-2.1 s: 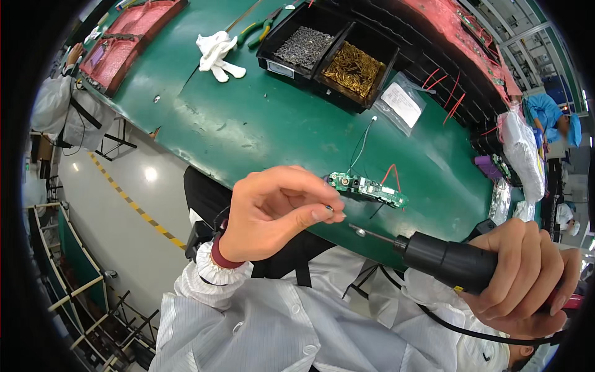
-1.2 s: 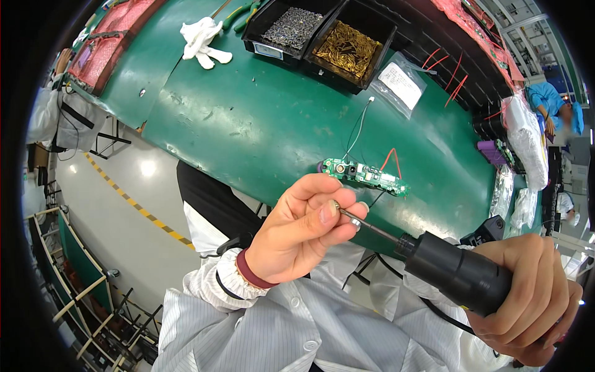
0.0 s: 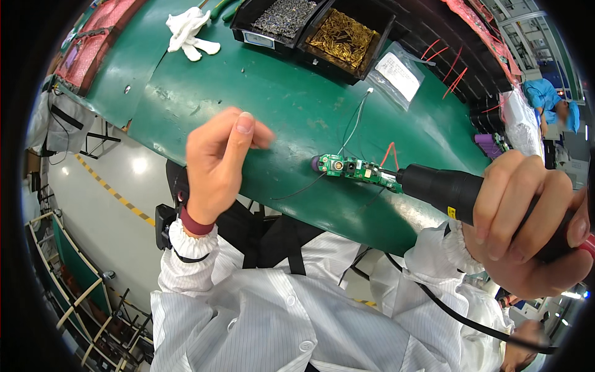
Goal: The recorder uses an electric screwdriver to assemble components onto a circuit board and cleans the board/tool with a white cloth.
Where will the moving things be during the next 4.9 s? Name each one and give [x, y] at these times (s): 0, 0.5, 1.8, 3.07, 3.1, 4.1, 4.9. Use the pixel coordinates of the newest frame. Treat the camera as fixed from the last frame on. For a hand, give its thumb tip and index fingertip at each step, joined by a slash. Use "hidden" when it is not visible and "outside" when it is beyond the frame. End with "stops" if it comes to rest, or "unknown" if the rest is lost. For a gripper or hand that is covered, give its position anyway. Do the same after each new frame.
black and red electric screwdriver: [474, 200] [468, 205] [443, 185] [496, 245] [496, 250] [475, 275] [466, 263]
purple battery pack with green circuit board: [359, 171] [362, 172] [348, 172] [352, 185] stops
left hand: [251, 121]/[260, 123] [352, 185]/[358, 155] [360, 182]/[365, 157] [242, 124]/[240, 100] [250, 137]/[244, 107] [278, 167]/[301, 125] [284, 159]/[297, 135]

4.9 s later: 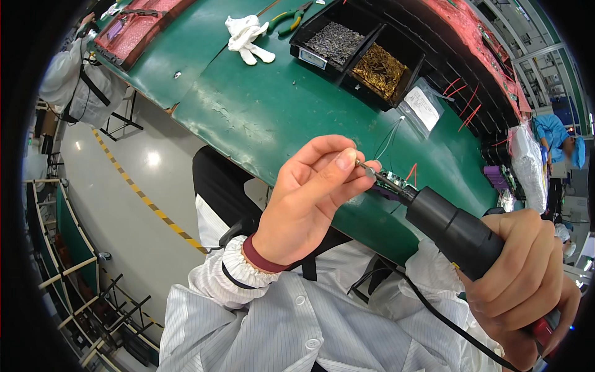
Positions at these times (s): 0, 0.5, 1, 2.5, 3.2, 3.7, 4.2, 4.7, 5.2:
black and red electric screwdriver: [474, 249] [474, 239] [504, 219] [487, 207] [507, 226] [501, 226] [502, 225] [487, 274] [484, 274]
purple battery pack with green circuit board: [389, 184] [389, 184] [391, 185] [391, 182] [408, 190] stops
small metal screw: hidden hidden hidden hidden hidden [308, 111] [336, 149] [380, 219] [379, 218]
left hand: [339, 156]/[349, 141] [334, 149]/[349, 139] [361, 187]/[371, 162] [364, 190]/[370, 166] [285, 79]/[292, 66] [293, 100]/[301, 82] [311, 113]/[317, 103] [373, 221]/[350, 188] [370, 211]/[354, 192]
right hand: [519, 366]/[538, 354] [530, 333]/[547, 308] [565, 275]/[568, 230] [556, 258]/[568, 207] unknown

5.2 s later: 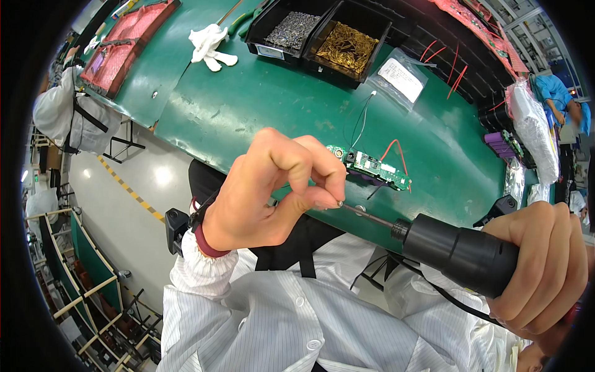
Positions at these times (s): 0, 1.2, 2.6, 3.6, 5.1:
black and red electric screwdriver: [483, 263] [513, 233] [472, 194] [535, 231] [444, 182]
purple battery pack with green circuit board: [369, 168] [369, 168] [369, 167] [368, 169] [452, 219]
small metal screw: [340, 204] [419, 200] hidden hidden hidden
left hand: [332, 197]/[297, 178] [332, 174]/[331, 130] [348, 167]/[355, 149] [348, 173]/[350, 147] [368, 205]/[384, 162]

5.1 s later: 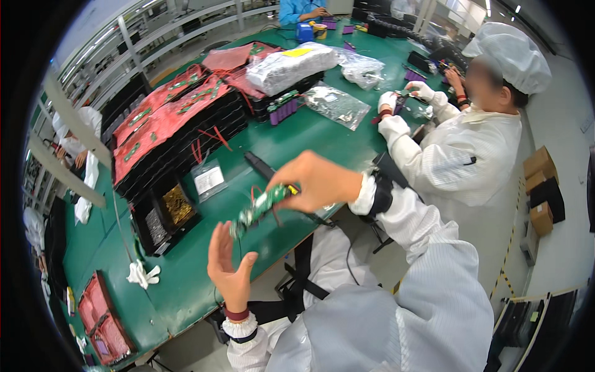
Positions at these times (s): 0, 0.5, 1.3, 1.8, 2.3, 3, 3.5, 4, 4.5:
purple battery pack with green circuit board: [262, 206] [397, 51] [417, 63] [368, 63] hidden hidden hidden hidden hidden
purple battery pack with green circuit board: [284, 107] [284, 107] [284, 107] [284, 107] [293, 117] [140, 316] [119, 329] [114, 326] [114, 326]
left hand: [247, 247]/[229, 228] [248, 257]/[240, 245] [255, 258]/[244, 247] [252, 261]/[244, 250] [246, 246]/[233, 237] [138, 331]/[142, 332] [115, 336]/[117, 337] [89, 335]/[86, 326] [224, 194]/[219, 192]
right hand: [285, 203]/[275, 189] [395, 50]/[407, 51] [406, 75]/[412, 75] [312, 90]/[303, 83] [305, 116]/[303, 104] [217, 237]/[186, 210] [266, 184]/[254, 157] [300, 153]/[295, 147] [258, 149]/[275, 154]

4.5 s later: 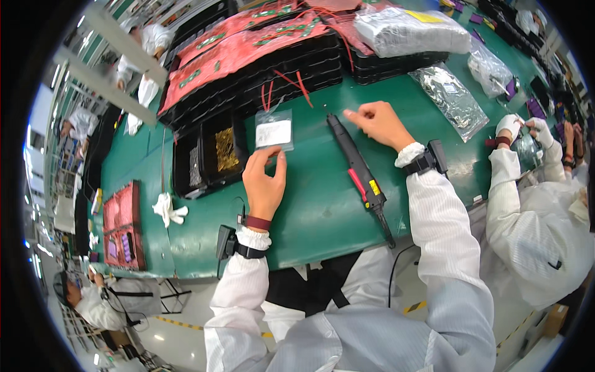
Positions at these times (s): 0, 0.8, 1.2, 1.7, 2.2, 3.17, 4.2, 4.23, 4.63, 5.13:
black and red electric screwdriver: [358, 169] [358, 169] [356, 161] [379, 166] [321, 184] [316, 185] [329, 162] [326, 167] [323, 185] [323, 191]
white cloth glove: [168, 210] [168, 210] [166, 202] [202, 177] [260, 143] [288, 163] [288, 163] [288, 163] [259, 139] [266, 151]
left hand: [288, 158]/[283, 153] [312, 154]/[302, 137] [168, 185]/[159, 192] [187, 172]/[181, 160] [247, 151]/[241, 126] [256, 150]/[269, 137] [295, 155]/[293, 138] [281, 151]/[285, 136] [238, 147]/[255, 125] [257, 157]/[261, 142]
right hand: [348, 116]/[366, 128] [347, 179]/[383, 169] [361, 173]/[383, 166] [394, 189]/[382, 178] [348, 214]/[333, 196] [353, 219]/[332, 204] [359, 192]/[341, 178] [354, 198]/[337, 184] [345, 218]/[331, 202] [346, 225]/[336, 209]

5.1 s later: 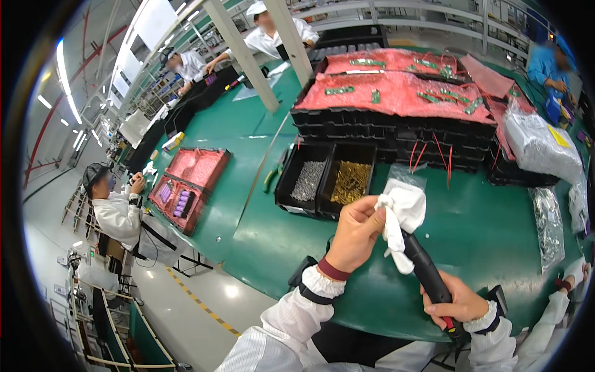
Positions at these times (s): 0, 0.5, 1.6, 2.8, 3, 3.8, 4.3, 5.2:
left hand: [382, 212]/[391, 199] [374, 203]/[383, 197] [377, 203]/[386, 196] [378, 200]/[385, 193] [378, 205]/[384, 195] [380, 201]/[385, 191] [379, 199]/[383, 188] [384, 200]/[386, 190]
right hand: [426, 313]/[422, 293] [424, 310]/[420, 291] [423, 310]/[420, 290] [438, 308]/[425, 295] [414, 309]/[415, 288] [441, 304]/[421, 297] [434, 307]/[419, 293] [427, 309]/[418, 291]

